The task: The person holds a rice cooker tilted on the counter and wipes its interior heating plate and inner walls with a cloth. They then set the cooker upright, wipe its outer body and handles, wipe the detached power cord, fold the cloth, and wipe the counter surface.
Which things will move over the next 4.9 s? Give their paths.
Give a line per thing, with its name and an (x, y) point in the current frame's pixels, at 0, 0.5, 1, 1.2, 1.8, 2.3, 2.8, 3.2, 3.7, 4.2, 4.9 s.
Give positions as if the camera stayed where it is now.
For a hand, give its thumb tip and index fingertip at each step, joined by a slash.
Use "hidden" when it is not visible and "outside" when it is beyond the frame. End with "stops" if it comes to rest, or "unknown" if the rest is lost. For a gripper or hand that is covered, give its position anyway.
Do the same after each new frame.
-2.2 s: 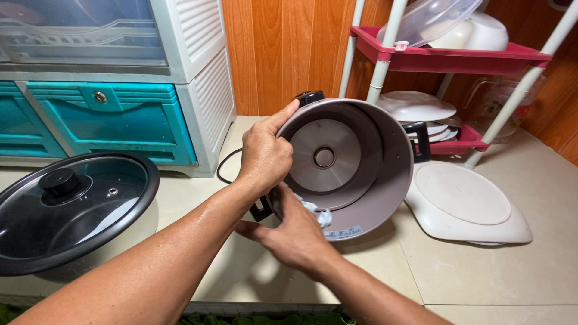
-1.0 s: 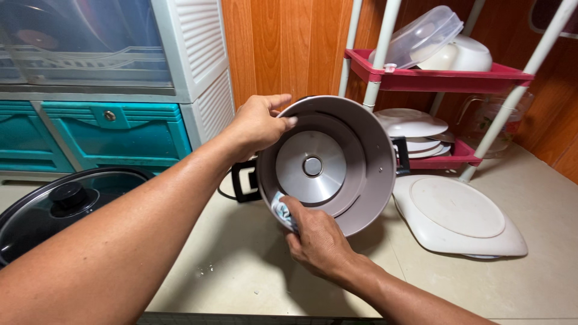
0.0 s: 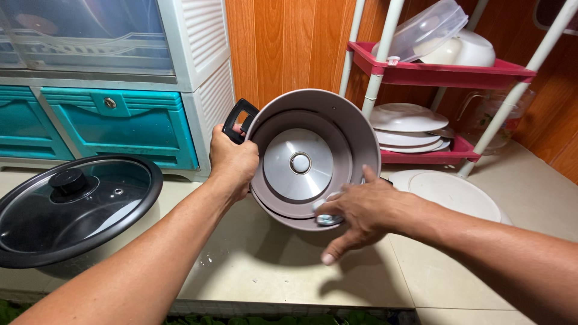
rice cooker with black handles: (312, 160) (324, 170) (321, 169) (322, 169) (315, 174) (298, 168) (292, 158) (291, 160) (294, 160) (293, 162) (296, 168)
white and blue cloth: (329, 211) (265, 193) (339, 213) (346, 209) (315, 232) (265, 221) (241, 166) (256, 201) (312, 201) (292, 220) (265, 226)
left hand: (250, 149)/(239, 134) (262, 143)/(253, 126) (264, 140)/(255, 122) (266, 134)/(258, 120) (270, 126)/(272, 113) (290, 114)/(256, 75) (238, 120)/(263, 96) (243, 117)/(263, 97) (244, 119)/(265, 99) (245, 123)/(266, 99) (249, 124)/(275, 100)
right hand: (327, 271)/(314, 213) (224, 220)/(245, 173) (357, 272)/(343, 218) (308, 259)/(316, 228) (325, 276)/(309, 226) (284, 248)/(249, 209) (215, 176)/(234, 138) (231, 229)/(239, 205) (260, 264)/(288, 211) (284, 259)/(281, 222) (247, 271)/(249, 215)

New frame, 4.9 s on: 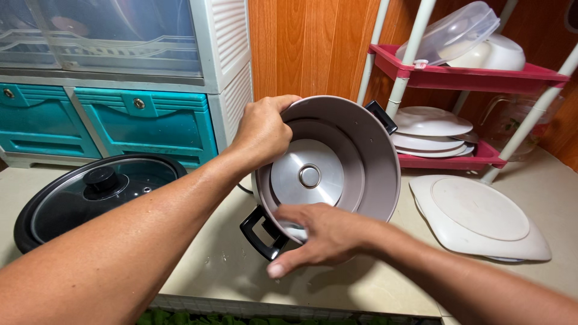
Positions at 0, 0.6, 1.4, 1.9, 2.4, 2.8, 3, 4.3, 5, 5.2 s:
rice cooker with black handles: (325, 172) (327, 167) (323, 174) (324, 169) (311, 168) (313, 167) (315, 166) (314, 163) (319, 169) (320, 171)
white and blue cloth: (294, 230) (342, 227) (290, 233) (310, 123) (276, 195) (274, 139) (264, 156) (268, 193) (262, 181) (292, 218)
left hand: (280, 126)/(306, 102) (300, 127)/(291, 92) (260, 136)/(262, 92) (266, 135)/(285, 110) (248, 138)/(266, 116) (249, 139)/(262, 121) (247, 141)/(266, 118) (245, 142)/(262, 118) (254, 144)/(272, 117) (253, 144)/(272, 117)
right hand: (277, 275)/(276, 218) (367, 243)/(323, 232) (293, 240)/(280, 223) (313, 138)/(307, 118) (292, 210)/(263, 208) (291, 122)/(290, 120) (260, 149)/(270, 143) (278, 209)/(277, 200) (268, 199)/(265, 187) (307, 235)/(294, 223)

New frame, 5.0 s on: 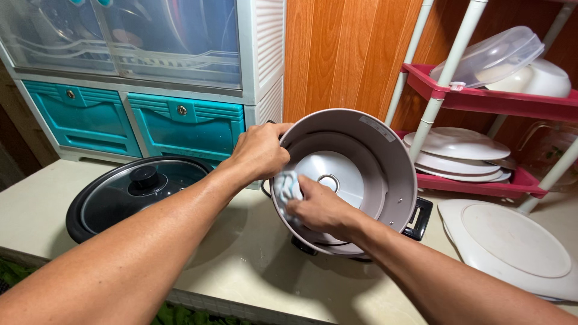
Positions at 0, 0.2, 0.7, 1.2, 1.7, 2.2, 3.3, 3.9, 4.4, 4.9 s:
rice cooker with black handles: (343, 182) (345, 185) (346, 186) (342, 189) (345, 186) (345, 189) (347, 182) (344, 183) (342, 184) (363, 188)
white and blue cloth: (288, 190) (315, 227) (290, 199) (341, 235) (289, 206) (352, 230) (378, 168) (343, 204) (350, 212) (350, 209)
left hand: (284, 155)/(302, 131) (282, 155)/(302, 131) (285, 157)/(307, 134) (285, 154)/(306, 131) (288, 153)/(307, 131) (286, 151)/(314, 127) (289, 150)/(308, 137) (287, 154)/(302, 136) (303, 145)/(290, 142) (308, 147)/(315, 137)
right hand: (292, 207)/(290, 196) (329, 246)/(315, 233) (287, 213)/(290, 195) (355, 234)/(346, 227) (295, 223)/(291, 210) (364, 232)/(354, 227) (371, 196)/(365, 190) (351, 157)/(345, 168) (360, 167)/(357, 178) (326, 176)/(343, 158)

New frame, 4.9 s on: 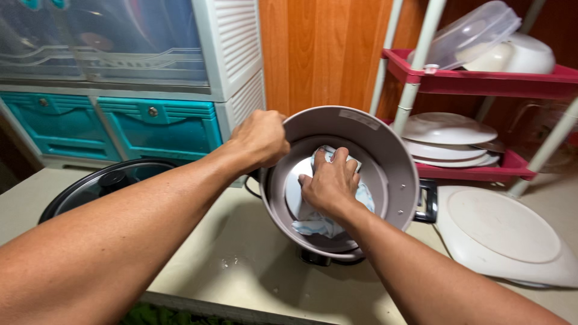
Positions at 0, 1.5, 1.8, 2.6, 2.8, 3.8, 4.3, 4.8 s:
white and blue cloth: (331, 206) (340, 219) (341, 216) (324, 219) (320, 219) (333, 228) (339, 224) (332, 228)
right hand: (303, 174)/(320, 153) (330, 174)/(317, 161) (326, 176)/(311, 165) (332, 207)/(303, 196) (318, 205)/(320, 213) (329, 199)/(314, 194) (321, 185)/(309, 176) (317, 204)/(302, 194)

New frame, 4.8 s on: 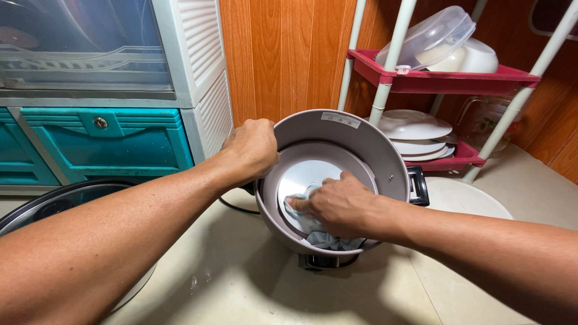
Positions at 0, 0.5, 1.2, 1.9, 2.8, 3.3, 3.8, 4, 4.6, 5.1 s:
rice cooker with black handles: (331, 184) (333, 181) (331, 182) (334, 182) (332, 183) (319, 186) (323, 185) (320, 183) (326, 185) (326, 187)
white and blue cloth: (325, 233) (327, 234) (326, 234) (331, 231) (328, 229) (315, 222) (303, 215) (305, 216) (310, 218) (321, 227)
left hand: (271, 153)/(272, 144) (268, 152)/(273, 146) (266, 156)/(267, 155) (271, 155)/(271, 152) (278, 200)/(280, 170) (263, 141)/(288, 128) (270, 137)/(287, 123) (269, 133)/(281, 123) (274, 135)/(287, 121) (274, 138)/(291, 120)
right hand: (308, 209)/(291, 200) (313, 217)/(289, 219) (313, 217)/(290, 228) (316, 222)/(303, 232) (332, 242)/(318, 237) (290, 229)/(264, 211) (296, 208)/(275, 181) (301, 219)/(271, 207) (309, 202)/(274, 195) (316, 210)/(276, 203)

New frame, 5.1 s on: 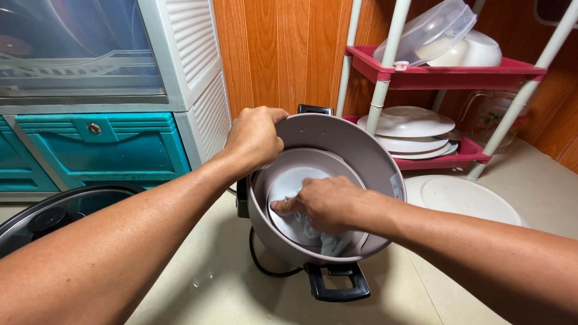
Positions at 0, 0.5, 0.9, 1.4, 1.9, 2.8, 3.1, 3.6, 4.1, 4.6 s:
rice cooker with black handles: (325, 190) (329, 189) (326, 191) (329, 196) (332, 196) (332, 196) (328, 198) (311, 196) (302, 188) (300, 213)
white and blue cloth: (321, 231) (312, 223) (320, 231) (296, 210) (340, 213) (343, 242) (337, 255) (338, 208) (320, 204) (304, 236)
left hand: (271, 139)/(288, 121) (272, 140)/(290, 122) (273, 140)/(290, 124) (274, 143)/(291, 126) (278, 145)/(296, 128) (284, 141)/(302, 124) (303, 131)/(277, 108) (261, 156)/(278, 141) (266, 126)/(286, 116) (279, 148)/(303, 132)
right hand: (315, 214)/(274, 206) (295, 192)/(273, 175) (308, 210)/(275, 215) (309, 224)/(267, 221) (333, 184)/(322, 172) (344, 252)/(336, 267) (337, 255)/(314, 261) (316, 197)/(306, 178) (297, 181)/(293, 163) (271, 226)/(261, 213)

